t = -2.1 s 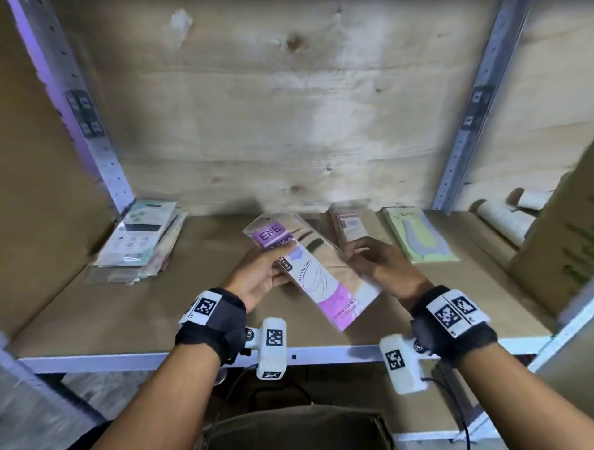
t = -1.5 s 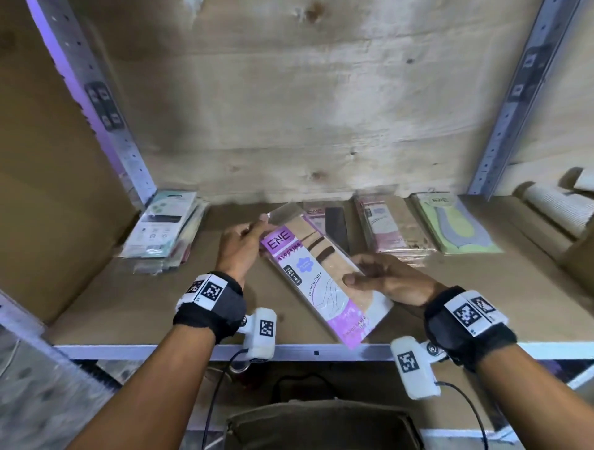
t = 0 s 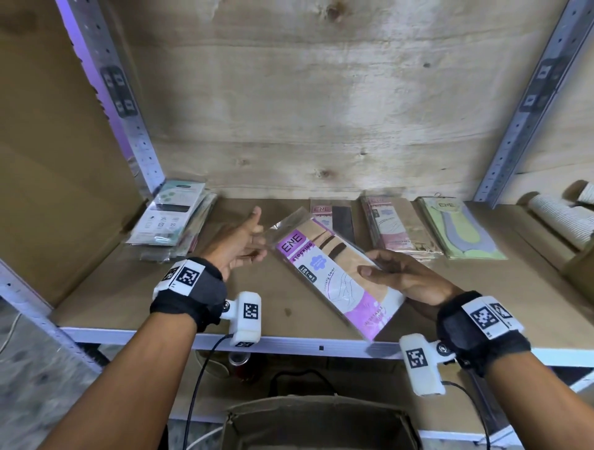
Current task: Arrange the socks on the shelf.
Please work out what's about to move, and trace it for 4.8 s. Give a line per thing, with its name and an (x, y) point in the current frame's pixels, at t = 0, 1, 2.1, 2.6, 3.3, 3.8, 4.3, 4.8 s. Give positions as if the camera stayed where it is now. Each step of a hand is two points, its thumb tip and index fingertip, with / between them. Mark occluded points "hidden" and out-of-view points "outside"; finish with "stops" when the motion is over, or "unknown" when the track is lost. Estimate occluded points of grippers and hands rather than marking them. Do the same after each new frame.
purple-label pack of beige stockings: (339, 276) (272, 234) (269, 231) (263, 223) stops
light blue pack of fishnet stockings: (168, 212) (168, 212) (168, 212) (168, 212) (168, 210) (202, 224) (234, 210) (320, 247)
left hand: (261, 208)/(264, 230) (262, 258)/(254, 255) (265, 244)/(257, 246) (217, 221)/(219, 222) (125, 219)/(127, 225) (158, 229)/(156, 235) (208, 182)/(221, 206) (285, 222)/(288, 220)
right hand: (363, 274)/(355, 266) (286, 251)/(298, 237) (282, 240)/(291, 225) (267, 226)/(263, 228) (165, 234)/(179, 229) (210, 234)/(219, 230) (264, 235)/(264, 223) (346, 243)/(350, 233)

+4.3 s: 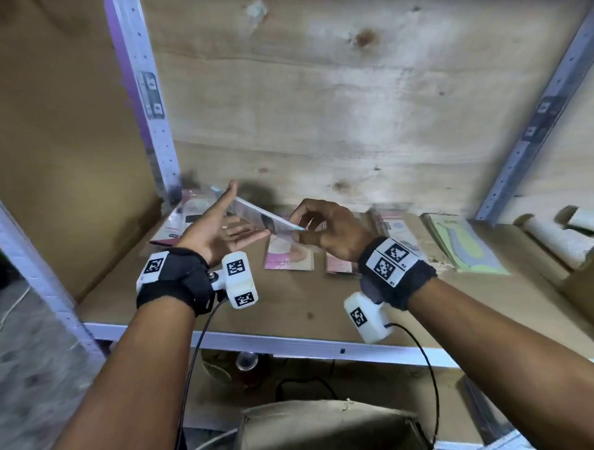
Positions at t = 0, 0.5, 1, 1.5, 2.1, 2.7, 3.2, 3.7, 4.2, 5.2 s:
light blue pack of fishnet stockings: (260, 215) (347, 254) (382, 270) (386, 290) (362, 292) (339, 266) (374, 243) (350, 222) (297, 229) (285, 227)
left hand: (245, 186)/(247, 210) (310, 229)/(313, 227) (337, 237)/(339, 233) (327, 223)/(323, 239) (297, 207)/(300, 242) (321, 284)/(320, 281) (339, 265)/(332, 250) (309, 246)/(303, 236) (273, 250)/(270, 243) (274, 254)/(269, 247)
right hand: (296, 240)/(296, 228) (370, 251)/(372, 242) (394, 268)/(388, 266) (400, 286)/(392, 280) (381, 289)/(370, 280) (350, 272)/(351, 274) (365, 262)/(369, 254) (332, 242)/(346, 235) (298, 253)/(312, 246) (298, 251)/(313, 244)

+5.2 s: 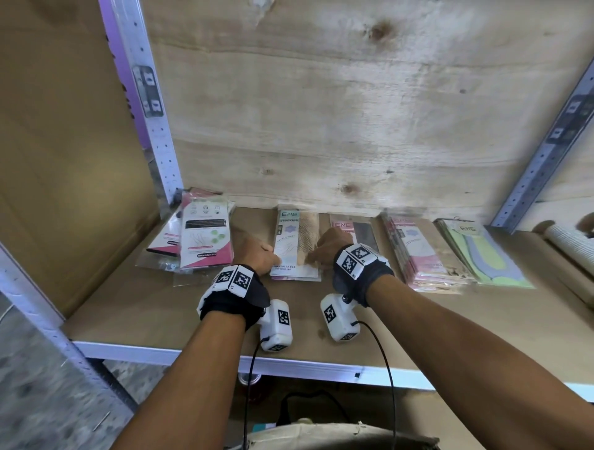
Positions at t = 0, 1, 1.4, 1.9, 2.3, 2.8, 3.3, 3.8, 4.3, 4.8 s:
pink-label pack of black stockings: (205, 232) (203, 232) (242, 218) (341, 207) (376, 244) (389, 296) (395, 293) (375, 295) (370, 230) (362, 228)
left hand: (280, 263)/(274, 255) (176, 229)/(183, 231) (211, 239)/(215, 211) (322, 213)/(314, 217) (362, 237)/(358, 240) (354, 227)/(345, 222) (345, 216)/(332, 246) (319, 213)/(313, 246) (338, 214)/(335, 232) (346, 252)/(337, 239)
right hand: (305, 261)/(320, 252) (216, 258)/(228, 259) (270, 206)/(265, 207) (402, 178)/(389, 193) (387, 267)/(381, 262) (426, 324)/(408, 304) (441, 312)/(426, 305) (415, 305)/(407, 300) (391, 255)/(394, 250) (374, 243)/(386, 242)

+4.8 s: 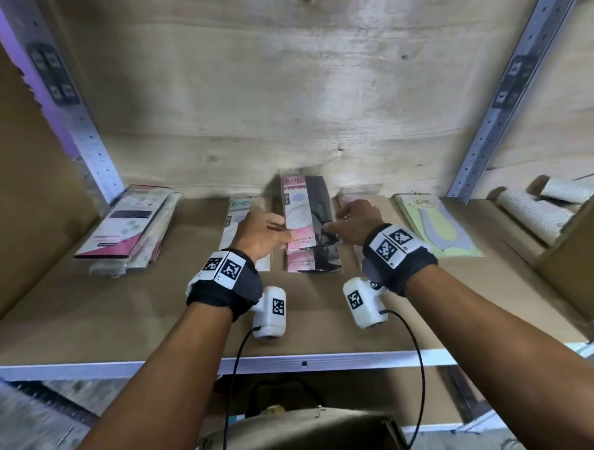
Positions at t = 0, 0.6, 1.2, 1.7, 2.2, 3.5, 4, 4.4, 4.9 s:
pink-label pack of black stockings: (308, 212) (312, 232) (311, 219) stops
second pink-label pack of black stockings: (124, 222) (124, 222) (124, 222) (124, 222) (110, 222) (300, 230) (324, 275) (336, 276) (321, 282)
left hand: (294, 238)/(286, 225) (295, 252)/(288, 243) (290, 239)/(279, 231) (131, 215)/(133, 221) (75, 226)/(77, 237) (292, 233)/(297, 229) (282, 204)/(271, 197) (279, 195)/(270, 230) (268, 205)/(273, 234)
right hand: (322, 226)/(336, 224) (325, 246)/(339, 230) (329, 241)/(339, 225) (210, 228)/(210, 234) (112, 246)/(145, 238) (312, 254)/(308, 240) (348, 287)/(331, 265) (364, 286)/(363, 279) (357, 291)/(349, 280)

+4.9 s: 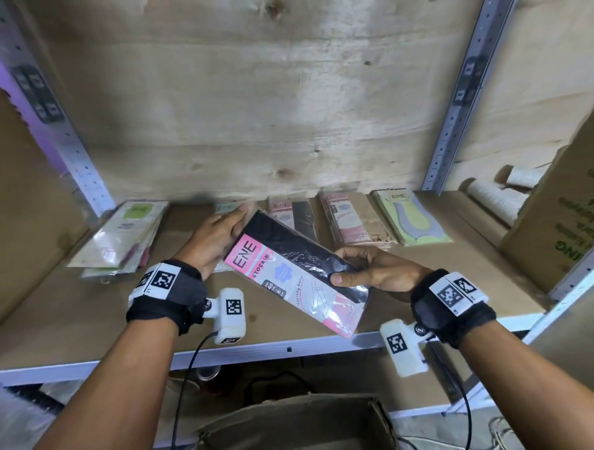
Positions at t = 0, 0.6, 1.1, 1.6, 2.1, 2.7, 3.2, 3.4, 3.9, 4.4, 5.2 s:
second pink-label pack of black stockings: (298, 272) (294, 215) (289, 209) (293, 225) (293, 226) (290, 218) stops
green pack of pink liner socks: (120, 234) (120, 234) (120, 234) (120, 234) (120, 234) (120, 234) (104, 231) (107, 233) (156, 223) (203, 227) (279, 268)
left hand: (247, 205)/(253, 231) (276, 228)/(275, 232) (274, 234)/(269, 223) (278, 245)/(269, 235) (279, 241)/(268, 231) (121, 225)/(126, 233) (63, 231)/(74, 241) (65, 233)/(75, 242) (121, 227)/(122, 232) (184, 208)/(192, 209) (230, 211)/(234, 216)
right hand: (333, 279)/(326, 269) (313, 230)/(313, 220) (300, 224)/(314, 217) (300, 238)/(318, 222) (302, 236)/(318, 225) (194, 234)/(188, 237) (97, 258)/(134, 244) (119, 253)/(141, 246) (179, 224)/(182, 217) (241, 268)/(233, 242) (311, 276)/(306, 271)

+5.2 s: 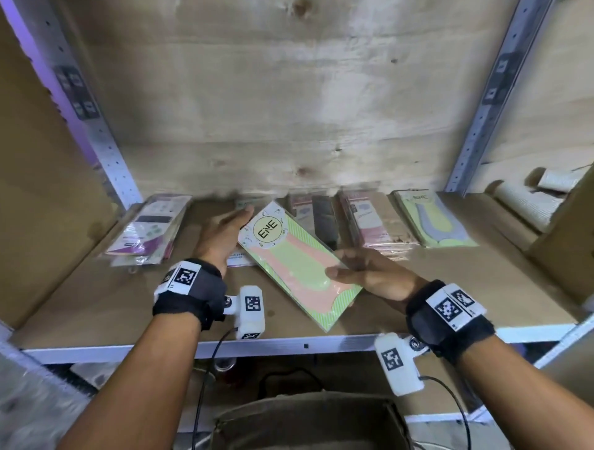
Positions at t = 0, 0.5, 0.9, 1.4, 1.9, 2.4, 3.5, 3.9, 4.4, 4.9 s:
green pack of pink liner socks: (299, 265) (323, 244) (331, 237) (388, 198) (439, 206) (441, 218) (430, 215) stops
purple and white stocking pack with black stripe: (148, 225) (148, 225) (148, 225) (148, 225) (148, 225) (148, 225) (148, 225) (163, 225) (165, 227) (183, 224)
left hand: (253, 207)/(256, 212) (305, 242)/(304, 238) (316, 261)/(311, 253) (380, 218)/(367, 210) (438, 217)/(416, 203) (432, 218)/(421, 215) (196, 225)/(196, 233) (125, 230)/(127, 237) (88, 242)/(90, 250) (116, 226)/(116, 232)
right hand: (331, 274)/(326, 269) (347, 256)/(340, 253) (347, 261)/(351, 259) (406, 221)/(414, 216) (462, 228)/(467, 223) (466, 235)/(467, 235) (255, 234)/(258, 239) (161, 232)/(174, 239) (135, 252)/(164, 242) (184, 232)/(184, 226)

